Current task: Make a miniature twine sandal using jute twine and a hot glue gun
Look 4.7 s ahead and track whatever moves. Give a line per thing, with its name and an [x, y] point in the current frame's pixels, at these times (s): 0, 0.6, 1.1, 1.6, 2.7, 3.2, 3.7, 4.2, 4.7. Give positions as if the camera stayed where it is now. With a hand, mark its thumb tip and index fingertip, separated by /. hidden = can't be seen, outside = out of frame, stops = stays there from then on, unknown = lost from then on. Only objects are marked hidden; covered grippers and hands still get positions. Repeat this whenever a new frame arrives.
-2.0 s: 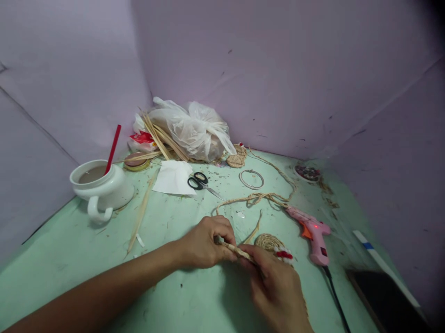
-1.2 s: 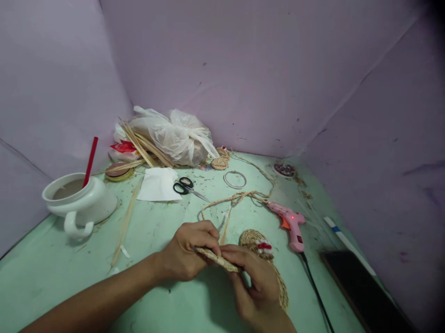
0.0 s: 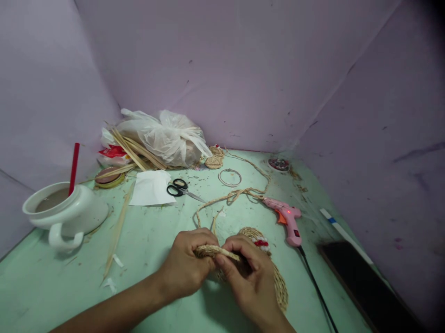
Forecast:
plain coiled twine sole: [218, 255] [218, 252] [227, 253] [211, 263] [207, 260] [209, 259] [207, 241] [199, 239] [209, 235]
thin tapered dried leaf strip: [214, 228] [214, 232] [218, 221] [210, 243] hidden [116, 246] [127, 231] stops
left hand: [223, 260]/[221, 266] [217, 251]/[213, 242] [203, 239]/[211, 217] [197, 232]/[190, 243] unknown
right hand: [220, 253]/[221, 259] [218, 257]/[225, 225] [224, 249]/[222, 253] [218, 271]/[205, 267] [217, 271]/[204, 264] [208, 265]/[204, 246] unknown

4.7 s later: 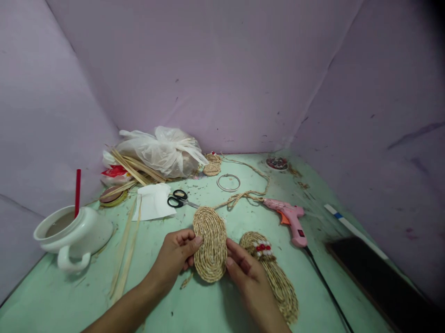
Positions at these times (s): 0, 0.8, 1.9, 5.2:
plain coiled twine sole: [209, 244] [212, 250] [216, 259] [222, 263]
left hand: [206, 236]/[199, 250] [210, 242]/[200, 256] [219, 251]/[201, 265] [217, 253]/[195, 265]
right hand: [225, 256]/[221, 236] [225, 254]/[226, 230] outside/[206, 324] outside/[186, 316]

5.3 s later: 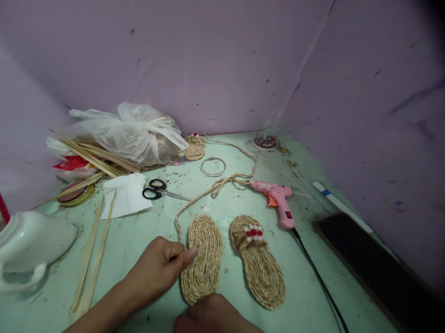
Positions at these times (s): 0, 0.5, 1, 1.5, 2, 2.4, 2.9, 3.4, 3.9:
plain coiled twine sole: [202, 260] [201, 258] [202, 260] [200, 261] [201, 262] [205, 262] [206, 261] [205, 265] [224, 294]
left hand: [196, 249]/[168, 265] [186, 220]/[187, 226] [198, 224]/[199, 224] [193, 217]/[198, 216] [201, 221]/[209, 213] [201, 220]/[205, 212] [196, 280]/[190, 257] [195, 299]/[191, 247] [196, 262]/[239, 253]
right hand: outside/[168, 329] outside outside outside [204, 317]/[219, 324] [221, 311]/[224, 320] [270, 276]/[274, 265] [256, 290]/[267, 263] [262, 291]/[267, 264]

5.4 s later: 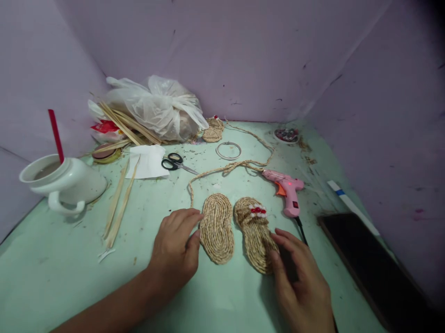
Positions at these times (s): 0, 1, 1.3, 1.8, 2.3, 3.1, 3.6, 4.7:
plain coiled twine sole: [217, 228] [218, 226] [218, 226] [218, 226] [218, 226] [218, 226] [219, 226] [195, 211]
left hand: [195, 230]/[204, 218] [199, 231]/[208, 218] [197, 231]/[207, 222] [196, 232]/[203, 235] [196, 229]/[203, 227] [196, 227]/[204, 224] [208, 197]/[215, 198] [179, 203]/[174, 204]
right hand: [273, 253]/[271, 237] [280, 258]/[274, 246] [309, 269]/[306, 259] [296, 266]/[294, 259] [282, 255]/[282, 250] [284, 257]/[279, 254] [281, 258]/[276, 252] [276, 257]/[270, 253]

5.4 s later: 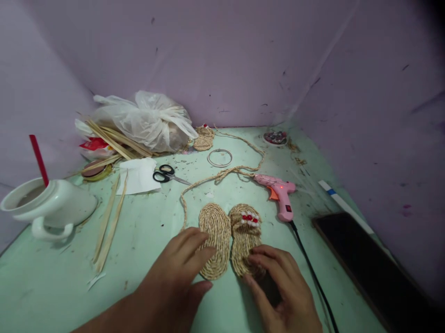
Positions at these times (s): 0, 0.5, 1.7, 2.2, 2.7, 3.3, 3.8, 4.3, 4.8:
left hand: [202, 277]/[216, 255] [211, 275]/[214, 255] [203, 252]/[210, 255] [185, 233]/[192, 238] [198, 232]/[193, 235] [205, 243]/[199, 238] [213, 239]/[204, 242] [206, 244]/[201, 249] [206, 244]/[200, 250]
right hand: [253, 275]/[250, 262] [245, 273]/[244, 261] [258, 276]/[249, 272] unknown

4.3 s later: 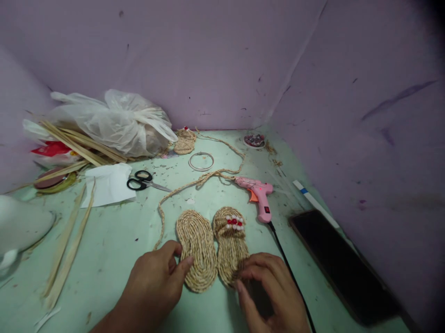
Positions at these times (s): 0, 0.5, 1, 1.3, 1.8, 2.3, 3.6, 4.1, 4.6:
plain coiled twine sole: [197, 251] [195, 252] [194, 255] [201, 273] [192, 294] [176, 251] [190, 257] [187, 247] [192, 255]
left hand: [186, 256]/[181, 262] [185, 257]/[178, 264] [185, 261]/[176, 268] [188, 274]/[178, 283] [189, 275]/[177, 287] [173, 244]/[169, 250] [195, 289]/[185, 275] [172, 259]/[170, 244] [175, 272]/[178, 251]
right hand: [245, 283]/[241, 281] [250, 245]/[250, 234] [256, 232]/[259, 225] [241, 233]/[240, 226] [223, 244]/[227, 238] [225, 243]/[229, 237] [268, 237]/[272, 242] [264, 238]/[266, 243] [262, 238]/[265, 243]

